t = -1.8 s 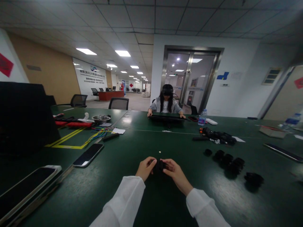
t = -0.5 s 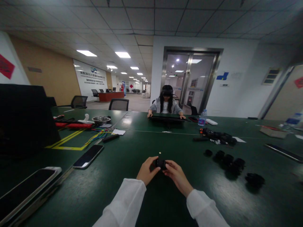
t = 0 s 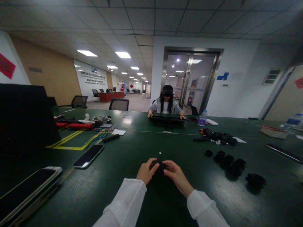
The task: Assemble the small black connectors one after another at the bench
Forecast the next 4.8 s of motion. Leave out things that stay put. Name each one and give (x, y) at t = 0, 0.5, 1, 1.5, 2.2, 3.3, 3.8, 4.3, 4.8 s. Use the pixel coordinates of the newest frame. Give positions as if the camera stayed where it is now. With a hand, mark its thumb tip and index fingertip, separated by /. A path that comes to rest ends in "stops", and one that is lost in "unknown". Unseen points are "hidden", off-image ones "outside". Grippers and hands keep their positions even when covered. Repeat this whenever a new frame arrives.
left hand: (158, 164)/(157, 160) (158, 168)/(160, 157) (159, 168)/(159, 159) (158, 163)/(157, 168) (160, 168)/(160, 162) (156, 163)/(158, 157) (156, 169)/(160, 158) (158, 165)/(158, 164) (155, 160)/(154, 170)
right hand: (165, 171)/(164, 163) (168, 163)/(166, 162) (169, 163)/(166, 162) (167, 166)/(165, 163) (169, 162)/(167, 161) (166, 168)/(165, 163) (169, 165)/(167, 161) (167, 168)/(165, 162) (166, 169)/(164, 163)

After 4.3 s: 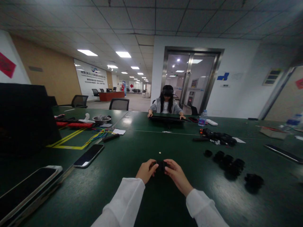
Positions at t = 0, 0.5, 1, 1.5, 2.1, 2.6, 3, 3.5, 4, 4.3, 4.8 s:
left hand: (157, 164)/(157, 164) (154, 160)/(154, 169) (155, 168)/(161, 159) (158, 167)/(159, 159) (153, 160)/(154, 166) (153, 167)/(160, 157) (157, 167)/(159, 157) (158, 167)/(158, 165) (158, 165)/(156, 161) (158, 169)/(159, 155) (159, 166)/(158, 163)

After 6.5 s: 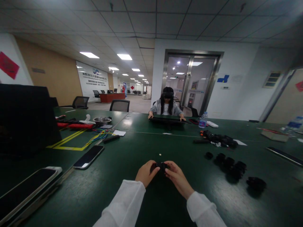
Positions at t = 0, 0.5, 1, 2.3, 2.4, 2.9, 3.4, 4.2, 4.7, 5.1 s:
left hand: (158, 167)/(157, 165) (152, 163)/(156, 161) (155, 170)/(161, 161) (156, 165)/(158, 165) (156, 165)/(158, 167) (160, 174)/(158, 155) (160, 174)/(160, 161) (160, 168)/(154, 171) (158, 173)/(160, 157) (156, 170)/(161, 160)

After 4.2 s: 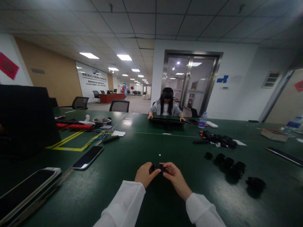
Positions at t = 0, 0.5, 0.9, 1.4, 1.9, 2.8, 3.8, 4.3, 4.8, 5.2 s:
left hand: (159, 169)/(154, 171) (157, 173)/(160, 157) (156, 171)/(161, 160) (158, 171)/(159, 160) (156, 166)/(157, 162) (159, 171)/(159, 160) (156, 171)/(157, 165) (159, 173)/(160, 160) (159, 169)/(158, 163) (156, 166)/(157, 162)
right hand: (164, 173)/(166, 168) (170, 166)/(168, 163) (169, 166)/(167, 164) (167, 169)/(167, 164) (166, 172)/(166, 167) (168, 167)/(167, 163) (169, 166)/(167, 164) (169, 166)/(167, 163) (166, 171)/(166, 166) (166, 171)/(166, 166)

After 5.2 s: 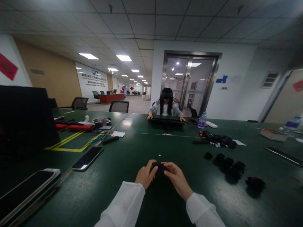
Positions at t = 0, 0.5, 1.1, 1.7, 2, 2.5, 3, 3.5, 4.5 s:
left hand: (156, 166)/(157, 162) (156, 174)/(160, 161) (158, 172)/(158, 162) (157, 167)/(157, 163) (154, 165)/(156, 159) (156, 173)/(162, 163) (158, 173)/(159, 161) (158, 171)/(157, 163) (160, 176)/(158, 159)

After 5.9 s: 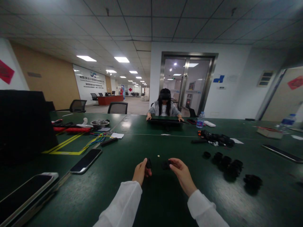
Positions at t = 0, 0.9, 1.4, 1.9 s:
black connector body: (166, 165) (223, 165) (245, 178) (283, 200)
black connector ring nut: (148, 163) (141, 159) stops
left hand: (146, 158)/(150, 167) (138, 155)/(144, 164) stops
right hand: (171, 165)/(171, 160) (220, 163)/(223, 160) unknown

